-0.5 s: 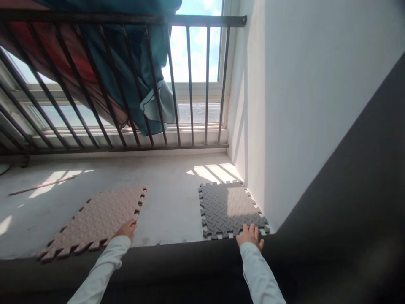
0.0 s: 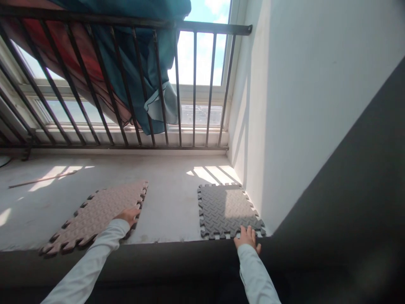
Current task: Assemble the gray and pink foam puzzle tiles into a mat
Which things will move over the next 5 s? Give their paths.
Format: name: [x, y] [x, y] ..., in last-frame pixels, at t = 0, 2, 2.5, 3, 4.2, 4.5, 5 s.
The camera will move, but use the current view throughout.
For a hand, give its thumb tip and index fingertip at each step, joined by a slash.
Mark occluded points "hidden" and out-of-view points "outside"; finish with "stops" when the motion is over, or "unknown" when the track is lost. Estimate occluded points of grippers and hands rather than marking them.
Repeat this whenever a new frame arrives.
pink foam puzzle tile: hidden [168, 218] [167, 217] [166, 216] [170, 210] stops

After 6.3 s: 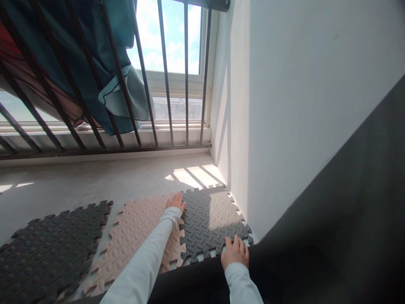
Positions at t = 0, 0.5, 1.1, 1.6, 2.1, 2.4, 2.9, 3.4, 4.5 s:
pink foam puzzle tile: [140, 236] [141, 234] [142, 235] [148, 232] [148, 231] [148, 230] [150, 230] [149, 231] [145, 230]
gray foam puzzle tile: [51, 252] [51, 252] [51, 252] [51, 252] [51, 252] [51, 252] [51, 252] [51, 252] [40, 250]
left hand: [184, 203]/[182, 196] [183, 212]/[179, 201] [190, 232]/[185, 215] [128, 235]/[115, 233] unknown
right hand: [228, 254]/[226, 239] [225, 245]/[224, 236] [210, 245]/[213, 229] [213, 244]/[218, 228] [216, 245]/[218, 231] [219, 247]/[218, 232] [220, 250]/[219, 235] [221, 249]/[219, 235] [212, 240]/[217, 231]

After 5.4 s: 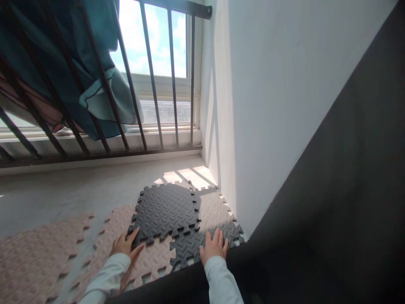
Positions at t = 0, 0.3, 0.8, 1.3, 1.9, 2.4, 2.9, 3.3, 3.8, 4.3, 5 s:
gray foam puzzle tile: [166, 209] [178, 190] [190, 177] stops
left hand: [138, 243]/[137, 229] [165, 216]/[160, 209] [178, 195]/[174, 190] [175, 196]/[177, 192] [183, 201]/[180, 195] [191, 199]/[188, 191] [199, 194]/[197, 189] [209, 193]/[204, 188] [217, 191]/[213, 185] [195, 190]/[186, 185] [191, 196]/[186, 191]

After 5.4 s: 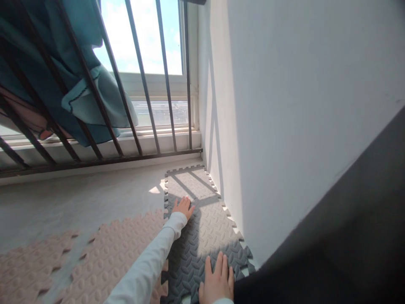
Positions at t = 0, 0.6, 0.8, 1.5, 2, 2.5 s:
pink foam puzzle tile: [28, 270] [28, 270] [28, 270] [28, 270] [28, 270] outside
left hand: [193, 206]/[190, 200] [205, 204]/[201, 199] [212, 200]/[209, 194] [217, 201]/[212, 194] [182, 207]/[174, 204] outside
right hand: [199, 282]/[209, 258] [199, 276]/[207, 258] [201, 270]/[207, 259] [198, 281]/[207, 260] [203, 281]/[209, 257] [209, 272]/[211, 254]

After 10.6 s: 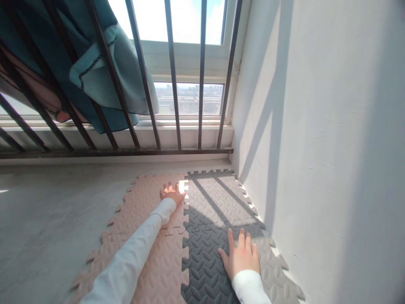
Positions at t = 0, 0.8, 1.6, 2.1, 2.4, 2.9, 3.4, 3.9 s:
pink foam puzzle tile: [142, 274] [142, 274] [146, 267] [147, 262] [141, 269] [141, 266] [134, 267] [132, 267]
gray foam puzzle tile: [231, 269] [231, 269] [244, 288] [246, 290] [244, 294] [243, 293] [238, 292] [236, 290]
right hand: [223, 250]/[231, 231] [224, 246]/[231, 229] outside outside outside outside outside outside

